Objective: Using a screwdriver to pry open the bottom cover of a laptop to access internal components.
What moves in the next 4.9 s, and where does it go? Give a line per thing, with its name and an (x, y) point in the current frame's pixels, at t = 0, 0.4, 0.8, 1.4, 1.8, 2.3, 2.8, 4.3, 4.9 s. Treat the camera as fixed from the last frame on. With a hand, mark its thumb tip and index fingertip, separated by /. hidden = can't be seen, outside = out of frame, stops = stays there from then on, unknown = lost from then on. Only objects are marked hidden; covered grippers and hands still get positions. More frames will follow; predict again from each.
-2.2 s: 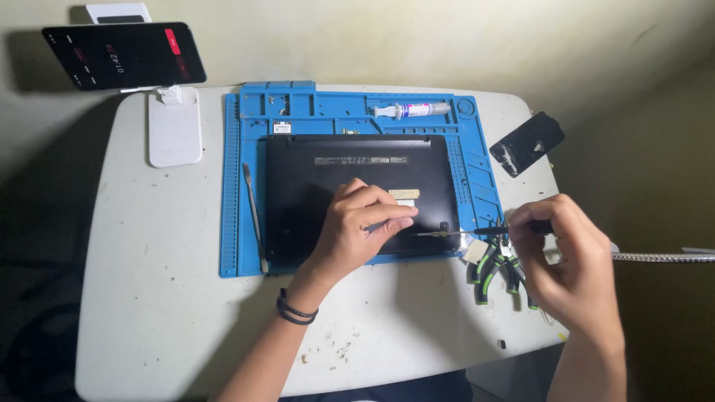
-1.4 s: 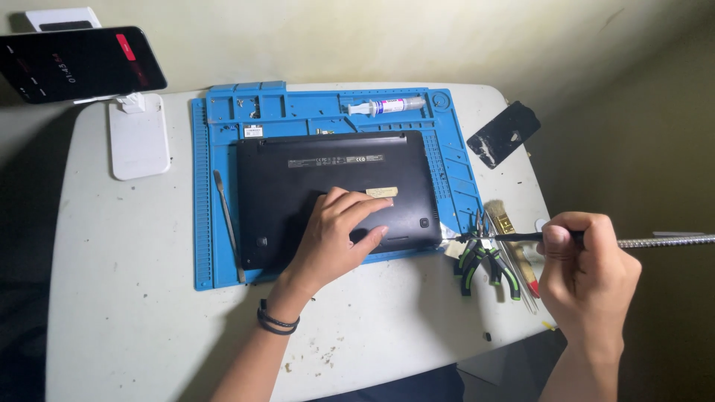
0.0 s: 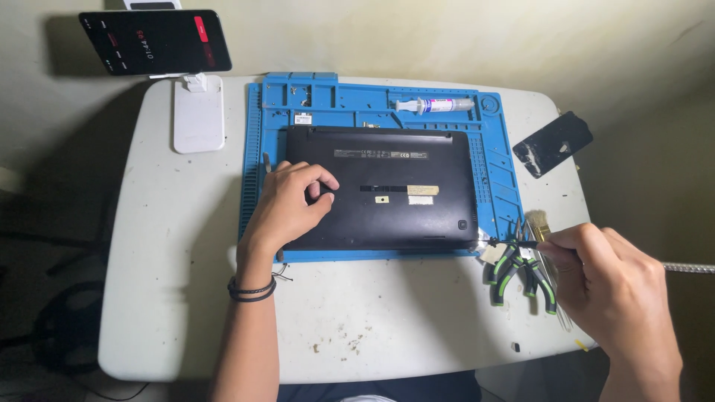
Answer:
black screwdriver with blue cap: (534, 245) (532, 220) (528, 217) (534, 211) (515, 196) (518, 204) (531, 208) (530, 212) (529, 216)
left hand: (328, 196)/(335, 193) (520, 230)/(538, 220) (527, 227)/(527, 228) (535, 221)/(517, 231) (526, 209)/(497, 210) (524, 211)/(517, 203) (531, 215)/(531, 209) (538, 220)/(543, 213) (532, 227)/(531, 213)
right hand: (559, 241)/(560, 256) (558, 211)/(560, 201) (548, 211)/(542, 191) (565, 209)/(534, 204) (528, 193)/(527, 180) (542, 191)/(534, 184) (550, 198)/(548, 194) (565, 206)/(560, 204) (557, 214)/(555, 213)

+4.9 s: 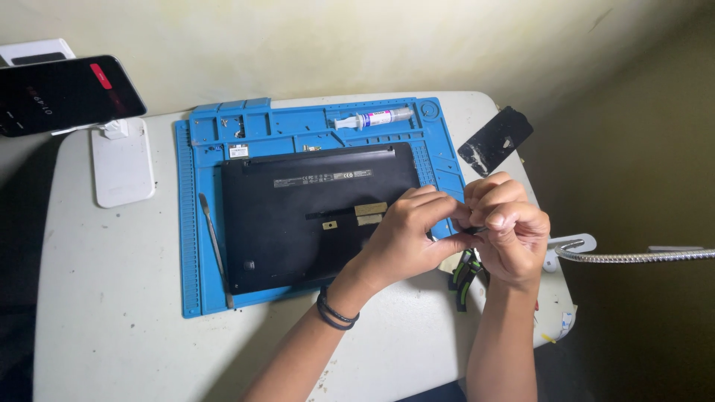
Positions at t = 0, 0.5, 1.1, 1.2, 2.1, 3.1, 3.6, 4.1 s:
right hand: (494, 224)/(491, 224) (489, 230)/(487, 213) (511, 230)/(509, 177) (498, 209)/(512, 167) (485, 217)/(483, 182) (479, 215)/(498, 175) (489, 216)/(491, 190) (495, 230)/(490, 205)

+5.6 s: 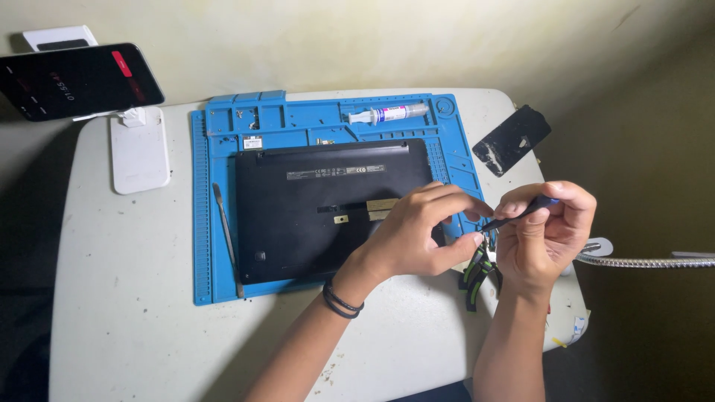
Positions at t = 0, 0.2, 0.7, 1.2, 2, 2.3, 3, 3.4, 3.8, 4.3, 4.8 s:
black screwdriver with blue cap: (497, 223) (504, 219) (505, 198) (440, 196) (423, 201) (425, 201) (428, 205) (432, 202) (448, 213) (462, 223) (468, 224)
left hand: (477, 236)/(488, 219) (449, 225)/(462, 221) (397, 207)/(399, 208) (387, 225)/(392, 206) (286, 282)/(277, 232) (289, 281)/(272, 221) (248, 207)/(221, 175) (244, 182)/(228, 173) (228, 181)/(229, 167) (227, 185)/(226, 166) (232, 187)/(224, 166)
right hand: (539, 210)/(550, 191) (561, 204)/(578, 182) (570, 182)/(592, 171) (495, 178)/(512, 164) (477, 178)/(478, 187) (482, 179)/(481, 182) (480, 175)/(475, 177) (475, 171)/(469, 170) (482, 173)/(479, 173) (492, 179)/(488, 175) (496, 180)/(489, 175)

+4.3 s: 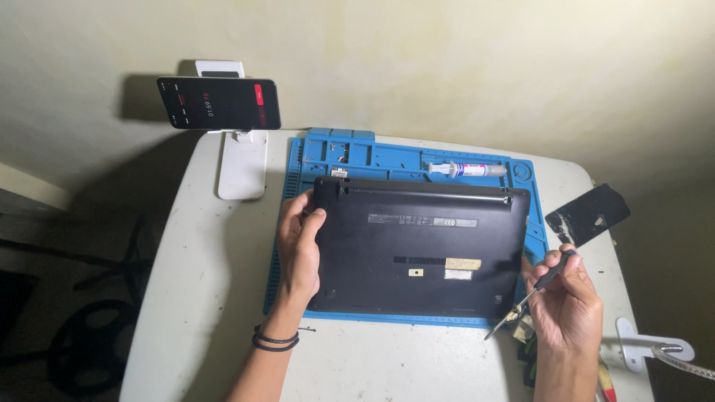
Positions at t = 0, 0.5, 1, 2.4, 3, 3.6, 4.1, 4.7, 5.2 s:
black screwdriver with blue cap: (532, 293) (537, 295) (537, 278) (551, 292) (533, 294) (530, 265) (514, 266) (498, 265) (498, 253)
left hand: (320, 213)/(320, 195) (326, 216)/(320, 196) (336, 219)/(319, 193) (331, 234)/(321, 206) (321, 228)/(314, 204) (330, 211)/(318, 180) (339, 222)/(318, 190) (353, 237)/(331, 194) (356, 238)/(342, 194)
right hand: (571, 255)/(567, 250) (574, 257)/(567, 250) (571, 256)/(561, 250) (570, 257)/(565, 248) (560, 256)/(555, 248) (550, 243)/(546, 241) (543, 246)/(541, 246) (547, 247)/(538, 244) (540, 236)/(533, 232)

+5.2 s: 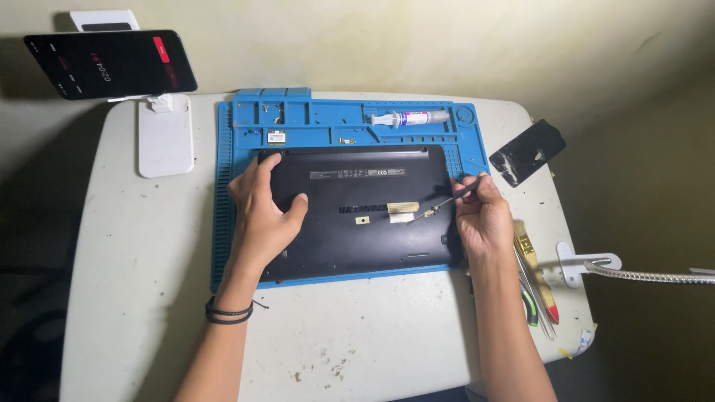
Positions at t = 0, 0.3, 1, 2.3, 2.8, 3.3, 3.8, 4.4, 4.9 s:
black screwdriver with blue cap: (449, 200) (442, 196) (373, 242) (347, 250) (330, 275) (322, 268) (303, 274) (330, 276) (334, 272)
left hand: (300, 201)/(279, 156) (299, 204)/(284, 168) (334, 244)/(344, 237) (350, 261)/(359, 255) (347, 277)/(348, 277) (337, 272)/(339, 281) (328, 269)/(307, 282) (354, 289)/(329, 284) (356, 283)/(340, 275)
right hand: (486, 177)/(479, 175) (506, 170)/(503, 163) (425, 225)/(431, 205) (372, 253)/(373, 237) (335, 302)/(326, 275) (327, 291)/(314, 266) (332, 298)/(309, 292) (339, 294)/(324, 271) (345, 295)/(338, 268)

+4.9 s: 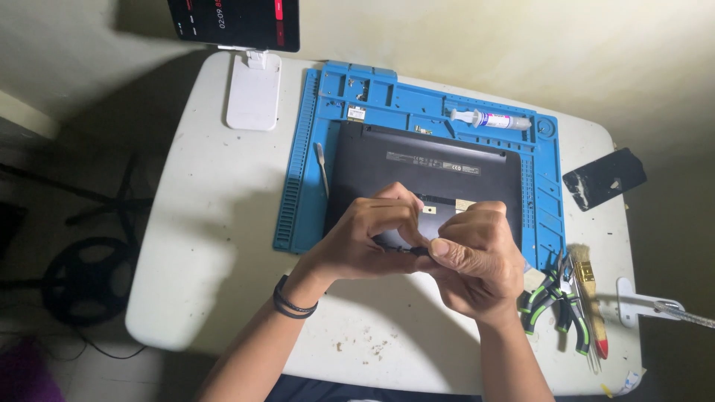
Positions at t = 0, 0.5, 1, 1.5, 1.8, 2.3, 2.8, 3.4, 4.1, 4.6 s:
black screwdriver with blue cap: (418, 251) (427, 243) (419, 242) (425, 235) (424, 232) (443, 231) (432, 238) (513, 216) (502, 209) (512, 212)
left hand: (438, 266)/(422, 256) (432, 252)/(427, 251) (433, 249)/(423, 246) (432, 245)/(423, 240) (425, 240)/(426, 229) (433, 241)/(434, 235) (406, 218)/(415, 213) (390, 245)/(392, 246) (441, 227)/(443, 225) (452, 237)/(454, 231)
right hand: (425, 275)/(427, 248) (433, 242)/(436, 231) (423, 242)/(432, 229) (448, 233)/(428, 211) (445, 233)/(430, 216) (431, 229)/(451, 213) (451, 230)/(456, 223) (572, 191)/(589, 173) (557, 182)/(563, 168) (575, 193)/(581, 174)

